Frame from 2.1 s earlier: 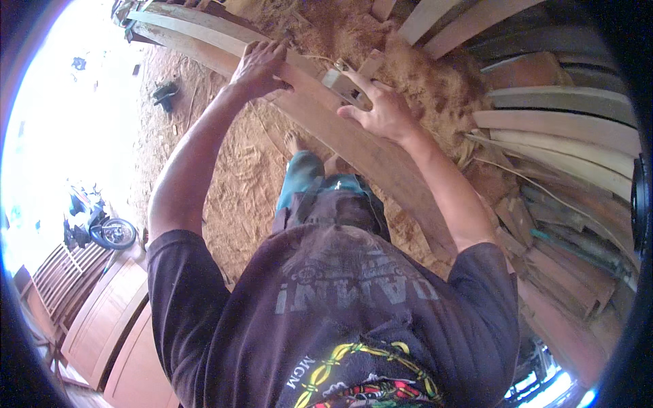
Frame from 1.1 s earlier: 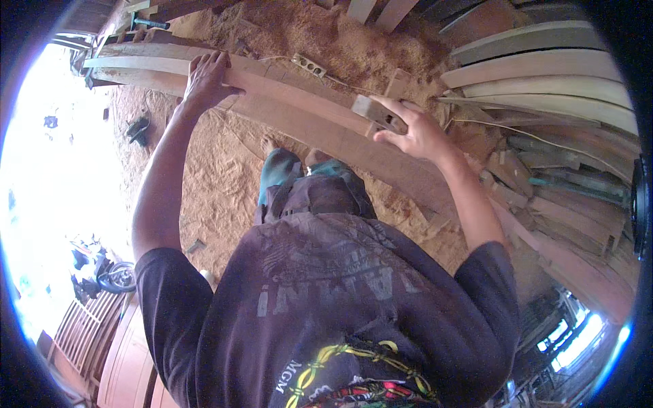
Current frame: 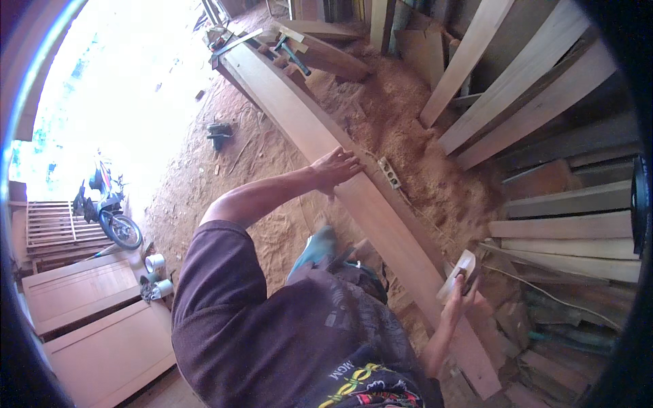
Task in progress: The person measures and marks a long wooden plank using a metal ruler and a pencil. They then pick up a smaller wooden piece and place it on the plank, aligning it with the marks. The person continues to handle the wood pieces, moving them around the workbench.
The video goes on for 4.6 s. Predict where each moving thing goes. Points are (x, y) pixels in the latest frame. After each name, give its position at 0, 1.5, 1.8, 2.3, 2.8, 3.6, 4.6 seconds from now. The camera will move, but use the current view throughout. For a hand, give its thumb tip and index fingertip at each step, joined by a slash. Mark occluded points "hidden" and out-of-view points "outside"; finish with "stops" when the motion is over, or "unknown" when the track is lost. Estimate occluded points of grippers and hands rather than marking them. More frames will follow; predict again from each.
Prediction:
wooden hand plane: (457, 277) (470, 296) (485, 267) (420, 134) (274, 43) (256, 49) (389, 107)
long wooden plank: (369, 209) (357, 186) (356, 176) (292, 119) (281, 94) stops
left hand: (328, 203)/(365, 166) (375, 244)/(385, 230) (385, 248)/(400, 235) (295, 94)/(268, 90) (295, 83)/(270, 80) (294, 86)/(267, 81) (287, 80)/(262, 77)
right hand: (460, 276)/(475, 268) (476, 299)/(479, 286) (496, 269)/(498, 260) (422, 125)/(439, 116) (266, 50)/(275, 39) (241, 49)/(252, 38) (383, 90)/(405, 96)

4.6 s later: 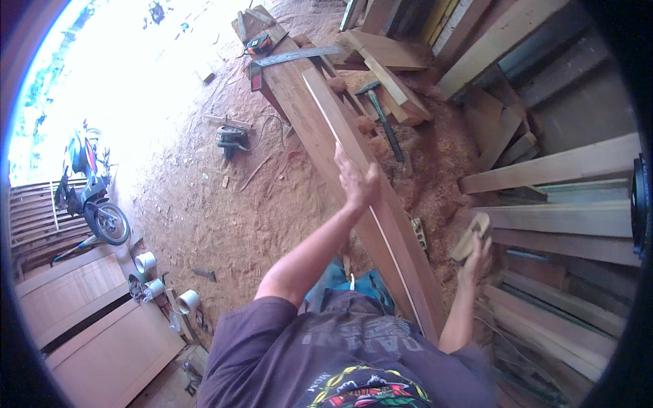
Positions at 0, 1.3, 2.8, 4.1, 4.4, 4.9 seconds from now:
wooden hand plane: (470, 238) (452, 322) (468, 335) (449, 367) stops
left hand: (373, 160)/(336, 139) (434, 356)/(413, 317) (434, 341)/(423, 312) (457, 387)/(438, 376) (455, 386)/(436, 380) (451, 383)/(434, 378)
right hand: (476, 227)/(484, 222) (442, 329)/(456, 307) (464, 342)/(475, 326) (441, 375)/(456, 360) (441, 376)/(458, 362) (438, 376)/(453, 359)

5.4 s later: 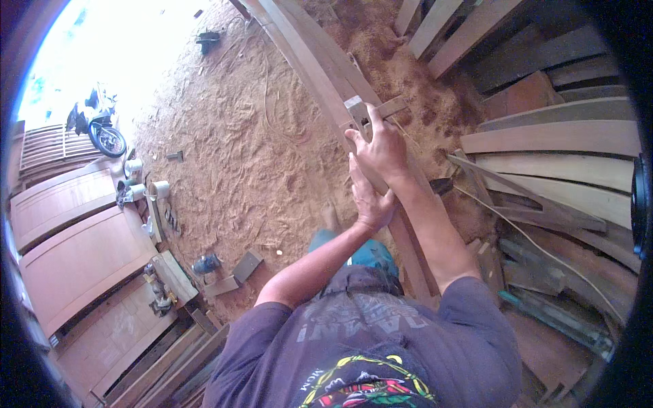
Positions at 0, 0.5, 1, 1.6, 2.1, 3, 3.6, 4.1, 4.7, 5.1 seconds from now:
wooden hand plane: (361, 119) (481, 199) (459, 360) (473, 330) (447, 305) (449, 323) (452, 342) (409, 351) (367, 327) (380, 309)
left hand: (396, 183)/(352, 151) (391, 178)/(349, 143) (390, 162)/(353, 128) (421, 231)/(394, 201) (422, 233)/(400, 209) (413, 226)/(387, 199) (411, 214)/(381, 185) (372, 235)/(356, 209) (337, 238)/(339, 225) (403, 263)/(421, 247)
right hand: (342, 121)/(360, 89) (485, 195)/(491, 190) (463, 363)/(474, 361) (458, 338)/(480, 320) (432, 316)/(457, 295) (434, 322)/(455, 300) (443, 351)/(460, 336) (412, 344)/(416, 342) (373, 317)/(379, 316) (397, 309)/(395, 303)

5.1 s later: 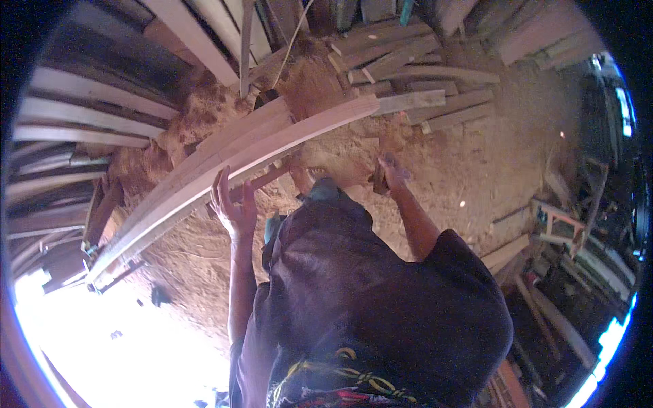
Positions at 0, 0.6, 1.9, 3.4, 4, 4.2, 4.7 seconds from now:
wooden hand plane: (384, 175) (385, 139) (341, 148) (303, 273) (283, 276) (277, 286) (255, 278)
left hand: (247, 180)/(225, 167) (251, 176)/(264, 140) (267, 180)/(277, 146) (266, 173)/(281, 144) (211, 176)/(221, 140) (150, 214)/(148, 181) (142, 235)/(135, 218)
right hand: (380, 157)/(382, 156) (388, 127)/(408, 126) (322, 137)/(356, 139) (311, 258)/(316, 260) (292, 270)/(301, 270) (280, 279)/(290, 275) (253, 274)/(275, 271)

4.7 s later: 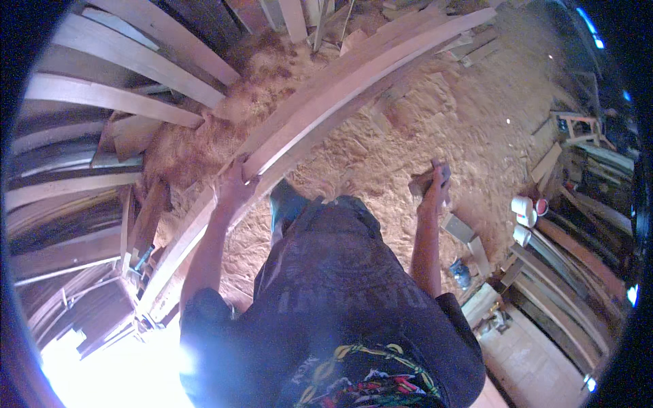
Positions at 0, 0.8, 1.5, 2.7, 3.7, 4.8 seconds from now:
wooden hand plane: (428, 182) (335, 135) (347, 127) (311, 303) (276, 252) (280, 180)
left hand: (258, 177)/(246, 153) (266, 191)/(272, 156) (264, 192)/(271, 155) (185, 251)/(169, 211) (196, 265)/(185, 238) (194, 266)/(189, 246)
right hand: (436, 168)/(444, 167) (329, 123)/(355, 114) (342, 112)/(365, 103) (309, 288)/(320, 286) (268, 248)/(293, 237) (261, 168)/(292, 167)

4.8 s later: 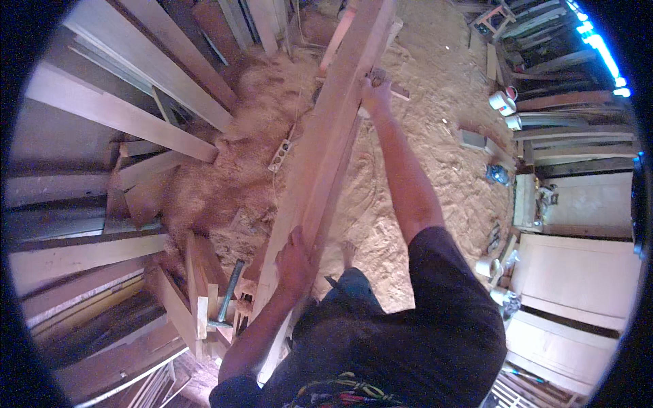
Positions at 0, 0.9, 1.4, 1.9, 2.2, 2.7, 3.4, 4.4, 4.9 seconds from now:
wooden hand plane: (374, 88) (406, 280) (391, 290) (372, 292) (345, 312) (292, 334) (287, 351) (307, 319) (262, 404)
left hand: (314, 245)/(295, 226) (281, 294)/(261, 266) (273, 344)/(254, 338) (271, 344)/(255, 341) (274, 341)/(255, 335) (267, 366)/(261, 346) (265, 356)/(271, 338) (257, 360)/(258, 340) outside/(232, 401)
right hand: (358, 80)/(376, 76) (401, 274)/(409, 261) (385, 287)/(390, 272) (363, 293)/(370, 270) (336, 321)/(346, 287) (275, 337)/(299, 315) (275, 351)/(297, 336) (296, 323)/(310, 302) outside/(260, 398)

